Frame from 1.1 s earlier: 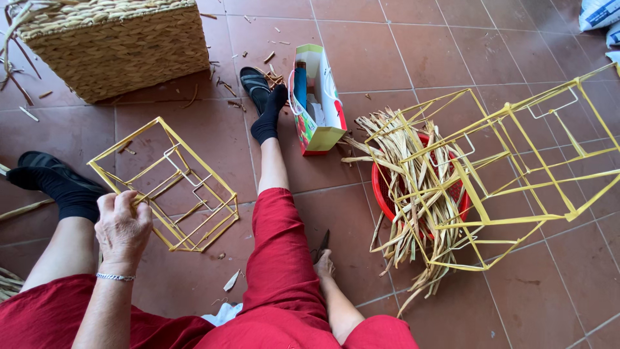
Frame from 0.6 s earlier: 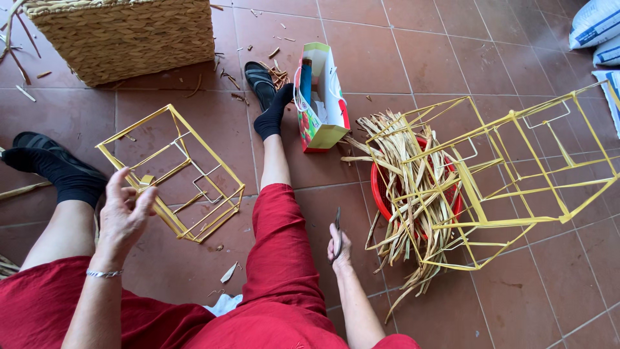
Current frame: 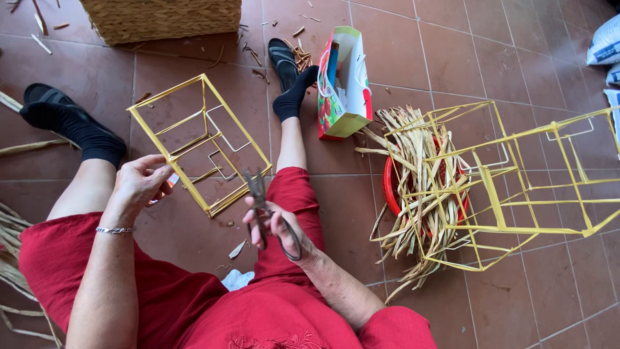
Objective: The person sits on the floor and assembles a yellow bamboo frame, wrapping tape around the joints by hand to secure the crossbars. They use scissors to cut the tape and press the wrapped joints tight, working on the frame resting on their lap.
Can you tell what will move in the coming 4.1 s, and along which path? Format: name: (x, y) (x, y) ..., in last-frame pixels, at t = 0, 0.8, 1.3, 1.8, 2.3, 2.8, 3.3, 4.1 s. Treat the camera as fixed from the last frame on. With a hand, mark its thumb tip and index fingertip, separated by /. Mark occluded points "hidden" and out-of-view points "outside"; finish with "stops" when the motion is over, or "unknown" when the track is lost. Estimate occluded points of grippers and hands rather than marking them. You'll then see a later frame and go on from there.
black metal scissors: (269, 213) (225, 182) (217, 175) (217, 176) (236, 182) (330, 228) (327, 236) (323, 249)
roll of yellow tape: (162, 189) hidden hidden hidden (155, 184) (210, 255) (249, 266) (248, 278)
left hand: (170, 167)/(170, 161) (169, 159)/(166, 159) (175, 163)/(170, 160) (176, 164)/(171, 163) (152, 164)/(150, 162) (203, 235)/(207, 236) (252, 252)/(256, 250) (240, 260)/(250, 249)
right hand: (282, 217)/(248, 201) (204, 155)/(213, 187) (186, 148)/(206, 183) (184, 154)/(209, 184) (221, 174)/(210, 183) (317, 224)/(329, 217) (324, 216)/(327, 208) (265, 266)/(264, 263)

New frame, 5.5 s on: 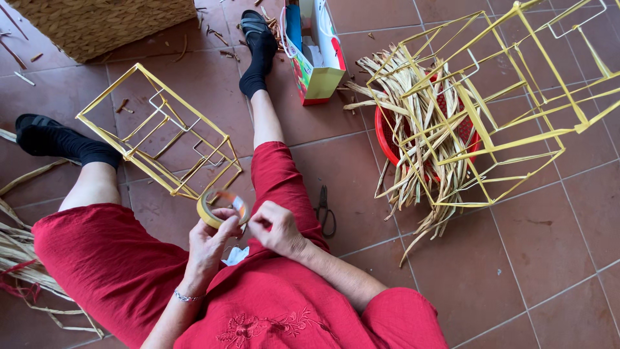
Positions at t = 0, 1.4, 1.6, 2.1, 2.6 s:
roll of yellow tape: (222, 208) (282, 123) (310, 55) hidden hidden
left hand: (232, 221)/(232, 214) (260, 192)/(280, 195) (259, 197)/(272, 199) (217, 188)/(219, 180) (215, 163)/(211, 161)
right hand: (253, 223)/(256, 221) (301, 119)/(299, 118) (325, 67)/(321, 69) (269, 116)/(265, 118) (233, 135)/(231, 129)

